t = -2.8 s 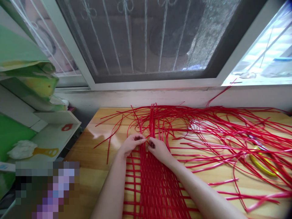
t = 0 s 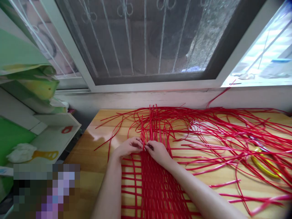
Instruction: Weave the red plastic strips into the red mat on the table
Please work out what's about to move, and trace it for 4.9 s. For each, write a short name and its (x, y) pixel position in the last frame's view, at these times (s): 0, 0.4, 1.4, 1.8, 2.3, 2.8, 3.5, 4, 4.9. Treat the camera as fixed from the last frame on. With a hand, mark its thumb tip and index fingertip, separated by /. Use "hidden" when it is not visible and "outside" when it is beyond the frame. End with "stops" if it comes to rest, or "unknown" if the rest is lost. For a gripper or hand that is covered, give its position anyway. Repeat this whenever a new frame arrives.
red woven mat: (159, 188) (159, 188) (159, 188) (159, 188) (159, 188) (159, 188) (159, 188) (159, 189) (161, 196)
red plastic strip: (172, 149) (171, 149) (171, 149) (171, 149) (171, 148) (171, 148) (169, 148) (158, 148) (158, 149)
left hand: (144, 151)/(144, 150) (140, 147)/(141, 144) (145, 142)/(141, 144) (144, 141)/(139, 146) (145, 140)/(143, 145) (143, 141)/(140, 144) (139, 143)/(141, 142) (127, 147)/(126, 146) (136, 154)/(141, 148)
right hand: (146, 146)/(146, 149) (147, 150)/(145, 149) (144, 150)/(141, 149) (144, 148)/(143, 149) (145, 146)/(144, 147) (146, 147)/(147, 149) (146, 149)/(144, 148) (145, 151)/(143, 150) (147, 154)/(143, 153)

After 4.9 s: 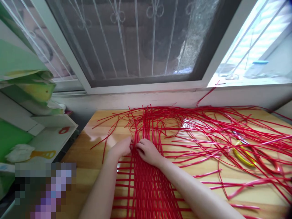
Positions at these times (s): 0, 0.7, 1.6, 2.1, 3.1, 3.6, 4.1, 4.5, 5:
red woven mat: (151, 187) (153, 191) (152, 194) (153, 193) (154, 188) (152, 184) (153, 182) stops
left hand: (130, 150)/(134, 145) (149, 153)/(141, 145) (149, 154)/(143, 147) (149, 155)/(146, 149) (148, 155)/(146, 149) (148, 155)/(147, 149) (149, 156)/(147, 150) (145, 154)/(147, 149) (151, 167)/(150, 150)
right hand: (139, 150)/(136, 149) (158, 154)/(153, 144) (154, 153)/(153, 148) (154, 154)/(154, 150) (155, 157)/(153, 152) (155, 157)/(153, 150) (157, 158)/(153, 151) (160, 152)/(155, 146) (155, 160)/(150, 149)

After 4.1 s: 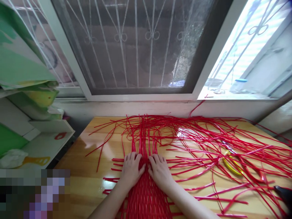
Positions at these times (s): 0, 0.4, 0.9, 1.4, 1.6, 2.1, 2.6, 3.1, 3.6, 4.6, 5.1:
red woven mat: (146, 191) (147, 191) (146, 189) (145, 198) (146, 200) (146, 202) (147, 208) (147, 208) (147, 212) stops
left hand: (143, 164)/(142, 158) (140, 162)/(142, 157) (146, 175)/(145, 158) (145, 170)/(144, 157) (137, 163)/(140, 156) (143, 214)/(140, 185) outside/(142, 211) outside/(143, 218) outside outside outside
right hand: (151, 165)/(148, 159) (154, 159)/(150, 154) (150, 167)/(145, 157) (151, 178)/(150, 162) (152, 180)/(149, 165) outside/(154, 194) outside/(167, 216) outside/(159, 214) outside outside outside

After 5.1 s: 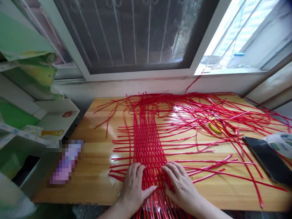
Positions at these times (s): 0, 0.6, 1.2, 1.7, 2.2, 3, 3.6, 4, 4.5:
left hand: (152, 184)/(145, 168) (150, 180)/(145, 169) (149, 175)/(144, 160) (150, 176)/(145, 166) (150, 171)/(144, 156) (150, 170)/(145, 161) (150, 176)/(147, 164) (150, 175)/(146, 163) (150, 174)/(144, 160)
right hand: (170, 183)/(161, 169) (166, 178)/(158, 169) (165, 172)/(156, 161) (164, 171)/(157, 164) (161, 164)/(154, 155) (158, 164)/(154, 161) (162, 173)/(153, 165) (162, 173)/(154, 161) (162, 171)/(155, 160)

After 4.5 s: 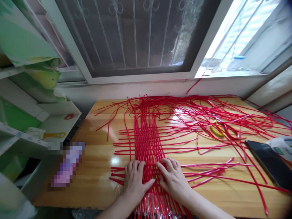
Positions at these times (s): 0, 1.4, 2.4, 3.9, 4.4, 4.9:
left hand: (151, 178)/(145, 164) (150, 168)/(143, 159) (127, 167)/(133, 161) (130, 150)/(133, 145) (131, 153)/(137, 149) (147, 156)/(144, 148)
right hand: (163, 175)/(156, 164) (159, 161)/(154, 158) (146, 176)/(138, 170) (139, 176)/(135, 171) (151, 157)/(147, 154) (161, 156)/(155, 148)

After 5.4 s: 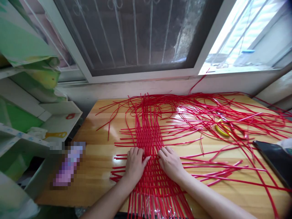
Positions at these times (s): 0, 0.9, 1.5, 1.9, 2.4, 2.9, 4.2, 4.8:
left hand: (149, 156)/(144, 156) (151, 152)/(146, 146) (149, 151)/(146, 149) (148, 151)/(147, 151) (147, 149)/(144, 140) (147, 149)/(145, 147) (144, 142)/(143, 147) (145, 143)/(142, 137)
right hand: (162, 156)/(158, 157) (154, 152)/(152, 147) (156, 154)/(153, 150) (158, 157)/(153, 151) (157, 147)/(152, 140) (155, 148)/(154, 148) (161, 143)/(155, 139) (158, 143)/(152, 137)

